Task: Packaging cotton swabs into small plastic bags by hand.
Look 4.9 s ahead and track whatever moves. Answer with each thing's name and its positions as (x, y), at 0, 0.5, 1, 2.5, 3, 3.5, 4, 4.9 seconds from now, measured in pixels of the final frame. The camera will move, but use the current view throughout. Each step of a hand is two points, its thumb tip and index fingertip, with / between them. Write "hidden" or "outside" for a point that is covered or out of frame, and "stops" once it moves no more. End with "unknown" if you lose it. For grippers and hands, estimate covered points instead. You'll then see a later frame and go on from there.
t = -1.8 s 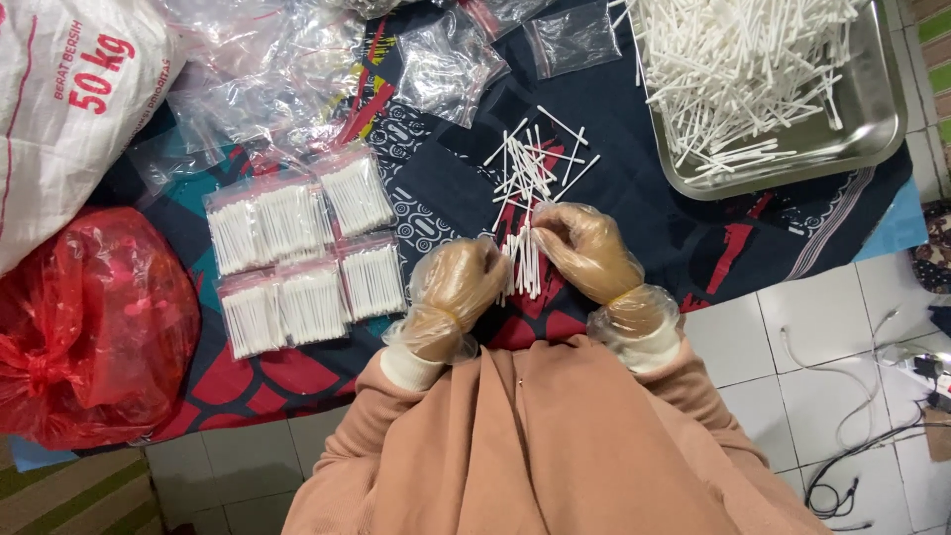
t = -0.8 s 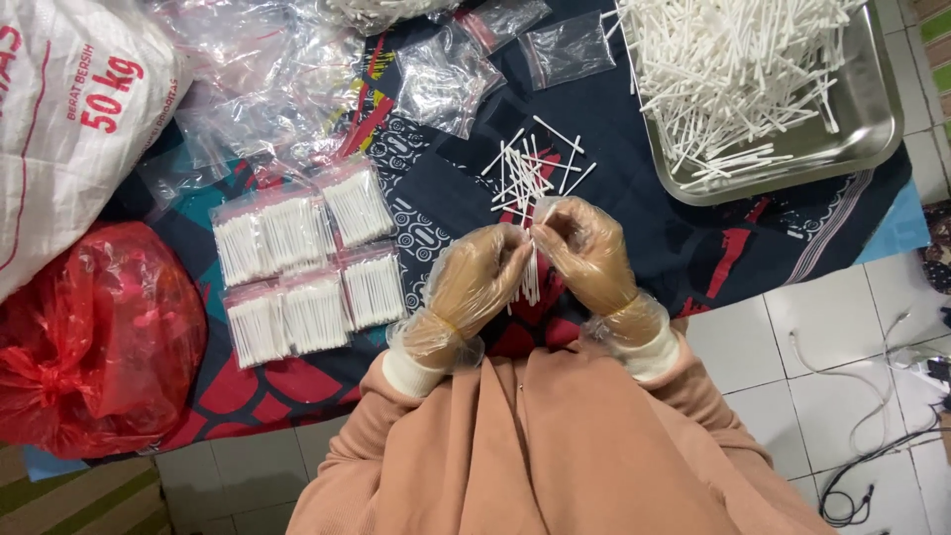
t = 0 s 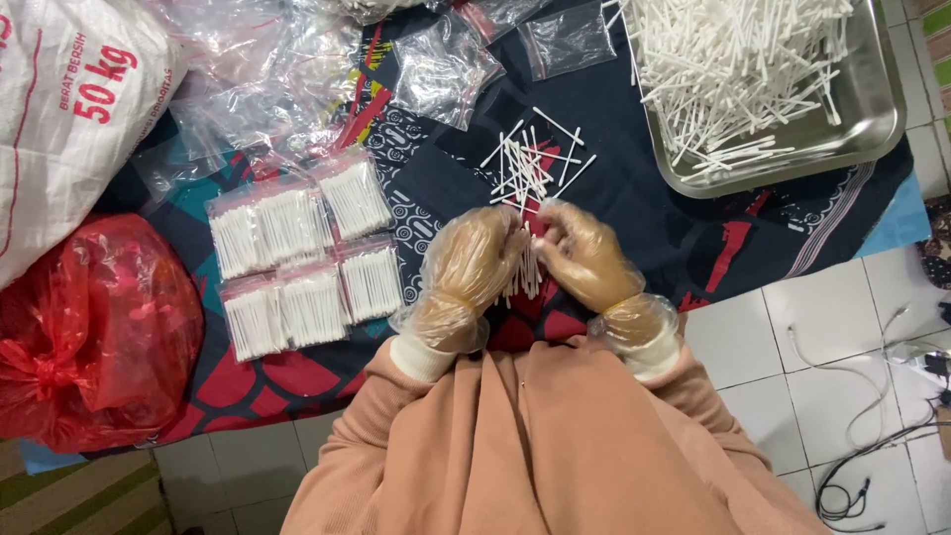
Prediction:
white cotton swab: (575, 175) (575, 175) (589, 173) (543, 221) (543, 259) (543, 259) hidden hidden
left hand: (525, 232)/(522, 222) (556, 185)/(552, 181) (559, 194)/(561, 189) (544, 196)/(522, 193) (541, 212)/(533, 214) (514, 249)/(501, 260) (506, 250)/(484, 270) (525, 205)/(520, 189)
right hand: (535, 243)/(539, 218) (578, 193)/(586, 176) (582, 194)/(605, 151) (553, 227)/(559, 226) (561, 222)/(564, 228) (556, 228)/(558, 224) (525, 222)/(550, 210) (535, 207)/(551, 183)

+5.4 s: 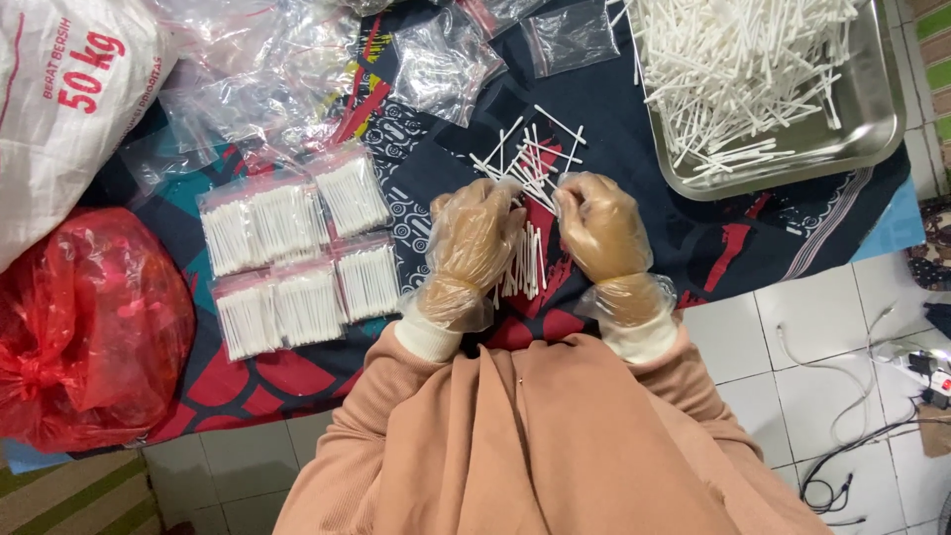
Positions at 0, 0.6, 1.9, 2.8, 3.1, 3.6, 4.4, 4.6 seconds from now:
small clear zip bag: (447, 68) (447, 68) (447, 68) (447, 68) (447, 68) (443, 60) (502, 254) (508, 275)
white cotton swab: (541, 198) (541, 259) stops
left hand: (527, 213)/(518, 200) (509, 235)/(501, 245) (527, 201)/(521, 178) (506, 227)/(487, 243) (486, 185)/(463, 162) (483, 185)/(458, 148) (482, 241)/(488, 234) (471, 268)/(477, 261)
right hand: (561, 196)/(561, 202) (546, 236)/(539, 244) (560, 207)/(559, 213) (527, 187)/(526, 183) (482, 121)/(487, 110) (454, 124)/(456, 74) (532, 214)/(533, 216) (545, 237)/(548, 250)

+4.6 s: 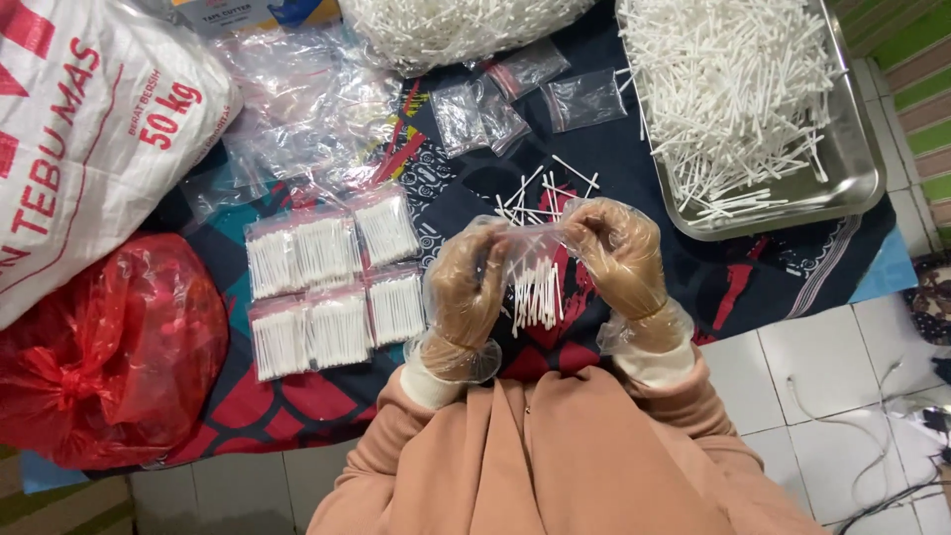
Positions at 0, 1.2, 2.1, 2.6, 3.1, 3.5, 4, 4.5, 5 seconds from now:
small clear zip bag: (532, 256) (531, 376) (539, 376) (541, 368) (537, 333) (524, 328) (510, 323) stops
white cotton swab: hidden hidden hidden hidden hidden hidden (567, 268) (562, 261) (594, 286)
left hand: (504, 238)/(508, 234) (536, 346)/(545, 342) (533, 350)/(537, 359) (543, 356)/(529, 313) (547, 351)/(548, 292) (559, 333)/(534, 294) (549, 335)/(510, 292) (547, 332)/(509, 292) (547, 320)/(514, 295)
right hand: (565, 224)/(568, 235) (556, 400)/(558, 390) (571, 386)/(572, 397) (577, 385)/(572, 386) (537, 378)/(542, 366) (573, 330)/(577, 311) (560, 279)/(573, 261) (566, 255)/(574, 257) (602, 261)/(605, 247)

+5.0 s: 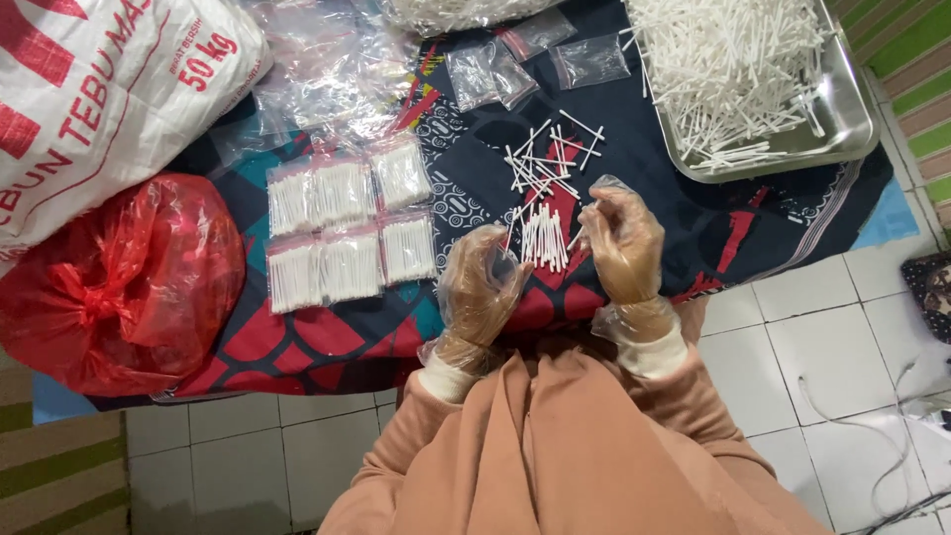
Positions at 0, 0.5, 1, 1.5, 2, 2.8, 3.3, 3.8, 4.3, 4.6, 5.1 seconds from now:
small clear zip bag: (504, 267) (520, 270) (494, 265) (497, 262) (504, 263) (484, 263) (493, 266) (511, 273) (471, 264) (477, 266) (497, 268)
white cotton swab: (581, 232) (529, 263) hidden hidden hidden hidden hidden hidden hidden hidden hidden
white cotton swab: hidden hidden (553, 234) (558, 231) (551, 255) hidden hidden hidden hidden hidden hidden
white cotton swab: hidden hidden hidden hidden hidden (545, 235) (575, 213) (520, 271) hidden hidden hidden
left hand: (537, 261)/(503, 232) (553, 260)/(529, 235) (525, 254)/(500, 230) (544, 259)/(502, 229) (557, 273)/(513, 231) (535, 264)/(488, 228) (538, 268)/(494, 230) (543, 275)/(521, 243) (511, 257)/(479, 231) (515, 257)/(486, 234) (538, 267)/(509, 237)
right hand: (587, 209)/(588, 192) (530, 254)/(538, 256) (544, 241)/(562, 233) (557, 228)/(554, 227) (569, 240)/(586, 237) (545, 250)/(555, 242) (578, 222)/(585, 189) (526, 263)/(534, 265) (545, 247)/(561, 230) (561, 241)/(562, 239) (560, 249)/(565, 235)

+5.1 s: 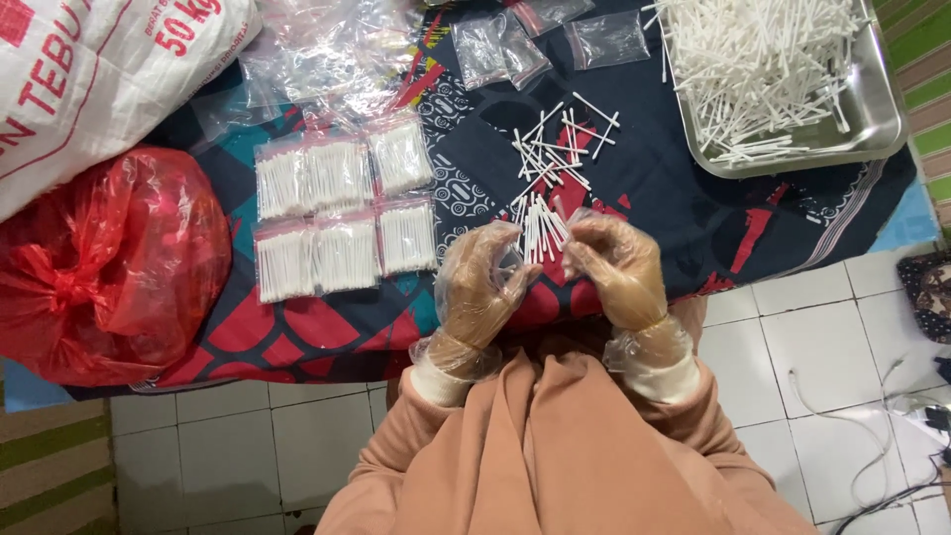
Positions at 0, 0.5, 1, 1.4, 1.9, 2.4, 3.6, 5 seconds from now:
small clear zip bag: (505, 263) (528, 289) (524, 289) (521, 277) (507, 264) (514, 271) (492, 262) (491, 263)
white cotton swab: (568, 245) (550, 257) (577, 248) (529, 271) hidden hidden hidden hidden
white cotton swab: hidden hidden hidden hidden (559, 229) (586, 235) hidden hidden
left hand: (549, 263)/(519, 230) (565, 290)/(549, 265) (559, 293)/(547, 268) (549, 276)/(534, 256) (541, 265)/(521, 232) (563, 295)/(530, 239) (542, 280)/(499, 234) (537, 269)/(495, 234)
right hand: (571, 243)/(576, 229) (551, 250)/(542, 241) (603, 225)/(605, 231) (534, 270)/(528, 265) (560, 242)/(568, 235) (587, 219)/(600, 191) (561, 233)/(567, 232) (555, 233)/(566, 226)

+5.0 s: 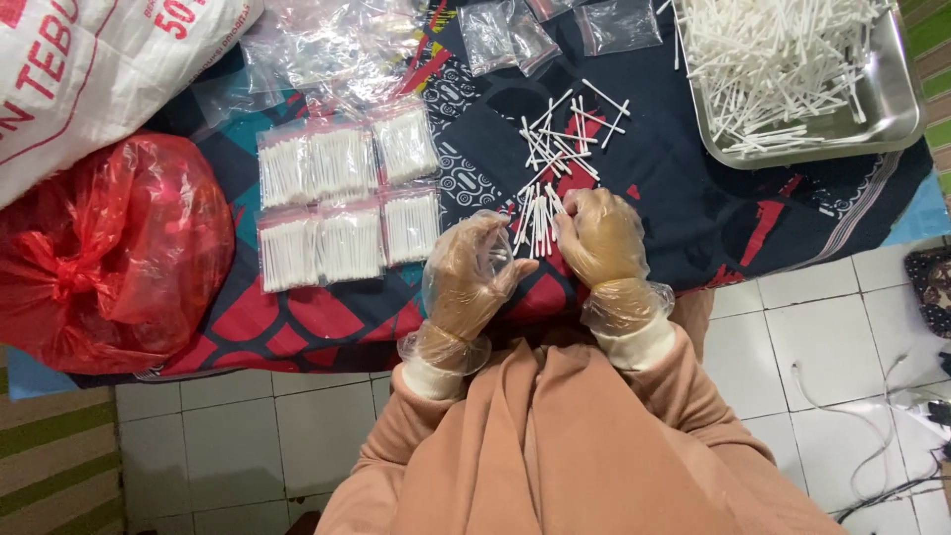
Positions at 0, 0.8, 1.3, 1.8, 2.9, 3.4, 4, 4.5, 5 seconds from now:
small clear zip bag: (496, 254) (519, 259) (513, 259) (500, 252) (503, 252) (497, 252) (519, 258) (503, 254) (497, 256)
white cotton swab: (557, 204) (584, 237) hidden hidden hidden hidden hidden hidden hidden
white cotton swab: hidden hidden hidden hidden hidden (563, 212) (558, 250) hidden hidden
left hand: (544, 260)/(501, 224) (564, 278)/(531, 226) (559, 274)/(526, 230) (549, 263)/(514, 223) (550, 268)/(518, 225) (547, 264)/(510, 226) (562, 272)/(532, 231) (548, 267)/(517, 227) (543, 265)/(510, 228)
right hand: (561, 222)/(572, 214) (582, 229)/(612, 204) (558, 219)/(552, 212) (571, 217)/(577, 217) (559, 218)/(557, 216) (568, 224)/(575, 223) (561, 241)/(582, 247) (559, 219)/(559, 228) (566, 215)/(575, 219)

